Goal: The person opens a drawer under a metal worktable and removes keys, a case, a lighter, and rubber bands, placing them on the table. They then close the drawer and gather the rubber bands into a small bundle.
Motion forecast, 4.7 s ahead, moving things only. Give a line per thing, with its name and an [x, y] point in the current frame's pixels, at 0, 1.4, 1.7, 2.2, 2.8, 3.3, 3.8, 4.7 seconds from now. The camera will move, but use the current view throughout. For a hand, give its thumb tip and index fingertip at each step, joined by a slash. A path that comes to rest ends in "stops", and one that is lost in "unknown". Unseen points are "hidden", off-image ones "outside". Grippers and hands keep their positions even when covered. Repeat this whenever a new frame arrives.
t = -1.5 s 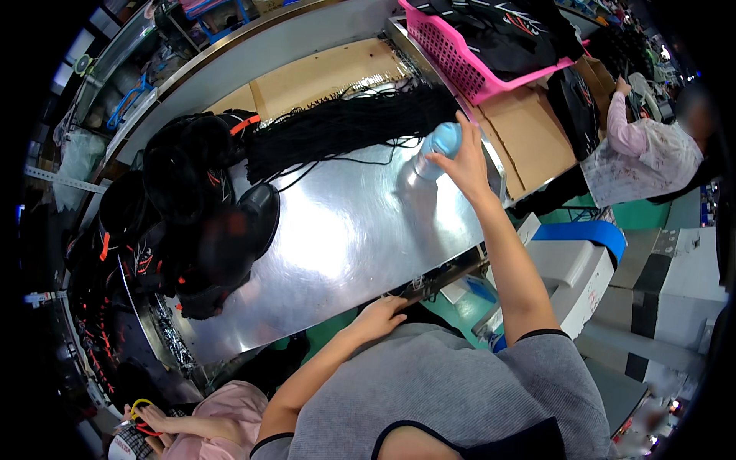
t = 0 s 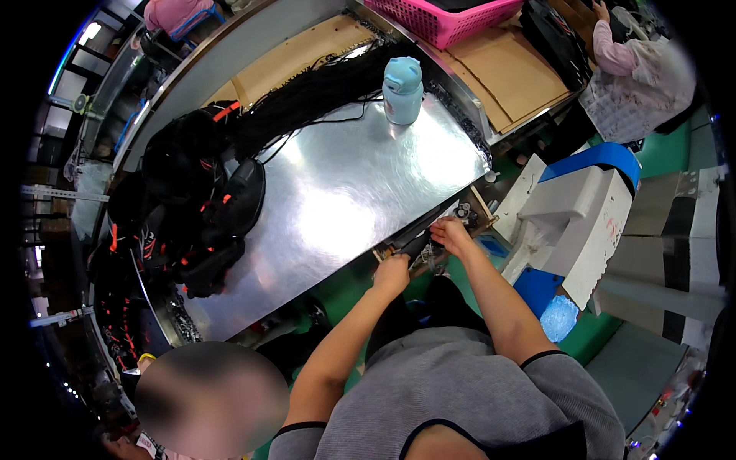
bunch of keys with fobs: hidden [433, 239] [441, 224] [432, 206] [362, 192] [353, 197] stops
left hand: [408, 267]/[409, 261] [419, 264]/[401, 244] [421, 263]/[402, 243] [430, 243]/[405, 207] [341, 196]/[341, 189] [341, 225]/[338, 216] [339, 219]/[338, 214] [337, 216]/[336, 212]
right hand: [435, 220]/[435, 218] [453, 235]/[448, 226] [463, 222]/[460, 211] [445, 193]/[441, 186] [430, 190]/[425, 191] [461, 228]/[455, 221] [436, 240]/[421, 236] [407, 258]/[400, 256]

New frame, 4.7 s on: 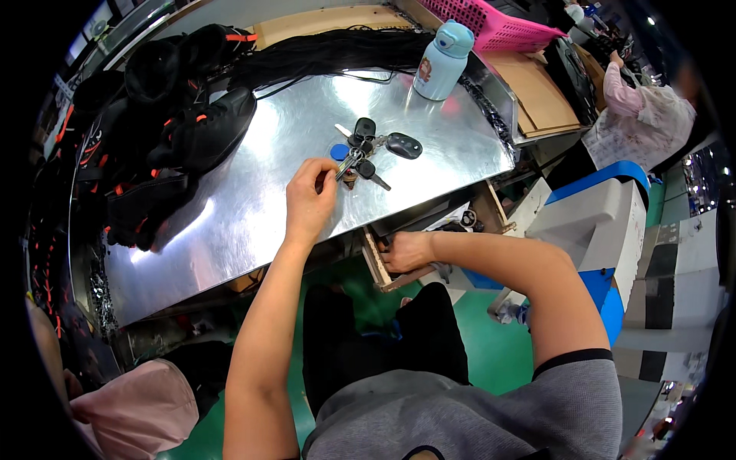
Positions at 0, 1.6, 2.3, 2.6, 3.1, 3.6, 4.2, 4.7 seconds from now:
black glasses case: hidden hidden [429, 202] [406, 121] [406, 107] stops
left hand: [333, 174]/[334, 169] [335, 174]/[336, 169] [330, 173]/[331, 168] [335, 171]/[336, 166] [352, 185]/[346, 160] [337, 174]/[333, 159] [328, 177]/[328, 165] [327, 173]/[327, 162]
right hand: [396, 265]/[388, 261] [410, 261]/[399, 260] [432, 197]/[431, 165] [433, 94]/[437, 109] [436, 104]/[434, 113] [419, 228]/[414, 227] [400, 245]/[401, 235] [372, 263]/[358, 252]

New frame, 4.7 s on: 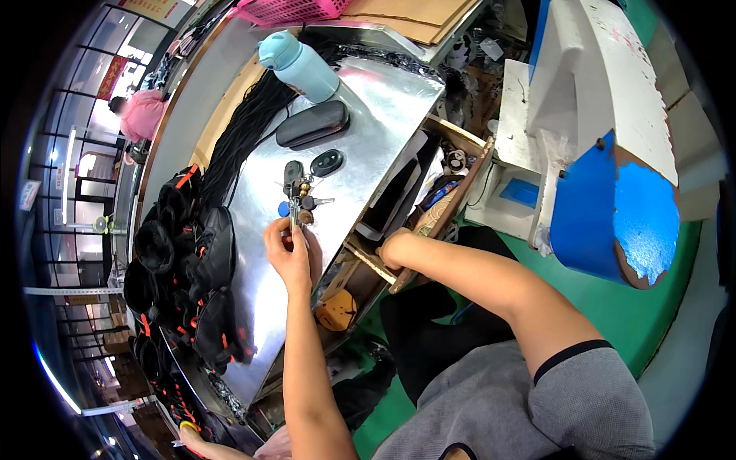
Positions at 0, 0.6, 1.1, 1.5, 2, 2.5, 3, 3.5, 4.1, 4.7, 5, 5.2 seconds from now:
orange lighter: [388, 251] [388, 251] [377, 241] [367, 234] [356, 224] [316, 151] stops
left hand: [296, 229]/[291, 221] [299, 229]/[295, 222] [301, 225]/[296, 220] [304, 223]/[298, 219] [303, 223]/[297, 218] [302, 220]/[296, 215] [301, 223]/[295, 219] [298, 225]/[294, 221] [299, 228]/[294, 222] [300, 223]/[296, 220] [298, 233]/[289, 229] [366, 247]/[357, 234]
right hand: [400, 259]/[389, 254] [432, 234]/[414, 231] [433, 238]/[417, 241] [445, 224]/[445, 219] [359, 210]/[366, 203] [314, 135]/[316, 126] [465, 185]/[456, 184] [469, 177]/[467, 174] [457, 231]/[456, 221] [454, 224]/[458, 213] [430, 203]/[426, 194] [416, 210]/[408, 201]

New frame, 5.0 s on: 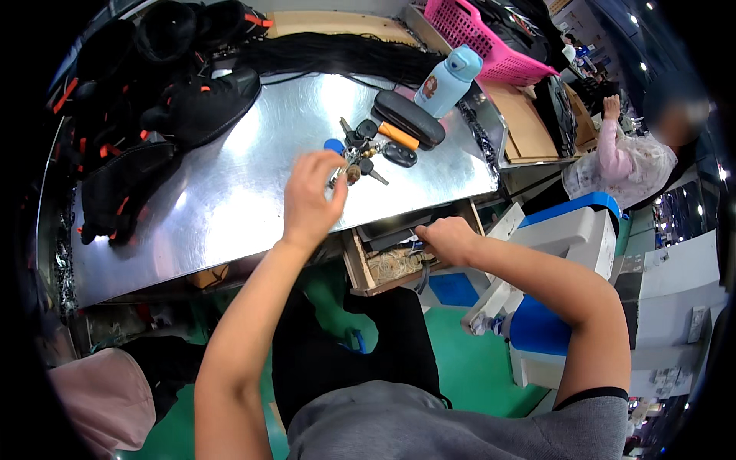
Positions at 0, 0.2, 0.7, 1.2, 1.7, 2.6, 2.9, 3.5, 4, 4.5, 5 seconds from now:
bunch of pale rubber bands: [392, 266] [392, 266] [392, 266] [388, 270] [371, 270] [400, 248] [371, 174] [266, 157] stops
small clear plastic bag: hidden [397, 233] [388, 242] [372, 265] [372, 267] [358, 264] [344, 276] [286, 265] [261, 210] stops
left hand: [345, 179]/[345, 169] [394, 243]/[396, 228] [391, 256]/[390, 234] [375, 271]/[371, 259] [373, 274]/[368, 260] [366, 270]/[364, 257] [348, 285]/[346, 272] [294, 275]/[292, 256] [257, 212]/[260, 202] stops
right hand: [429, 248]/[429, 240] [427, 246]/[425, 235] [419, 248]/[416, 243] [414, 280]/[406, 257] [382, 290]/[360, 264] [404, 249]/[394, 242] [374, 182]/[363, 172] [315, 134]/[305, 114] [420, 253]/[405, 250] [399, 258]/[394, 252] [407, 261]/[401, 257]

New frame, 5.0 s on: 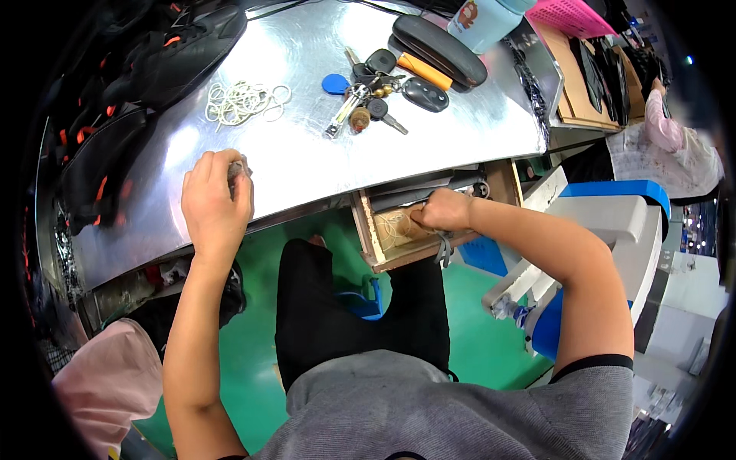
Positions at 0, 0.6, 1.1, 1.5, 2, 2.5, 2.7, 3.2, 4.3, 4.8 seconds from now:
right hand: [430, 219]/[424, 213] [439, 217]/[438, 210] [291, 87]/[289, 71] [424, 210]/[421, 204] [417, 217]/[410, 207] [426, 218]/[418, 211] [433, 211]/[421, 202] [407, 218]/[399, 208] [412, 216]/[399, 204] [436, 206]/[433, 199]

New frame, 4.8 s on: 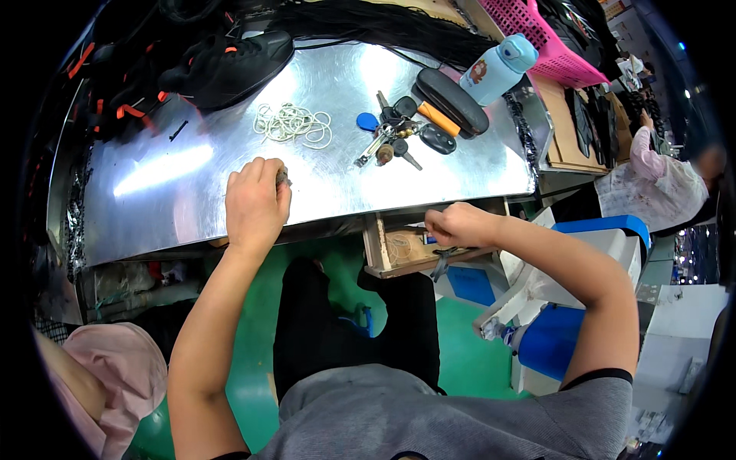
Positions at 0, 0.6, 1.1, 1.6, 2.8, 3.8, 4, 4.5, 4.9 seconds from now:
small clear plastic bag: [283, 177] [288, 176] [284, 177] [277, 181] [289, 180] [270, 183] [267, 182] [276, 179] [274, 188]
right hand: [436, 234]/[434, 227] [334, 84]/[331, 85] [423, 235]/[419, 229] [394, 255]/[380, 250] [325, 114]/[318, 109] [394, 252]/[391, 247] [404, 248]/[396, 240] [340, 122]/[331, 117] [446, 244]/[442, 249]

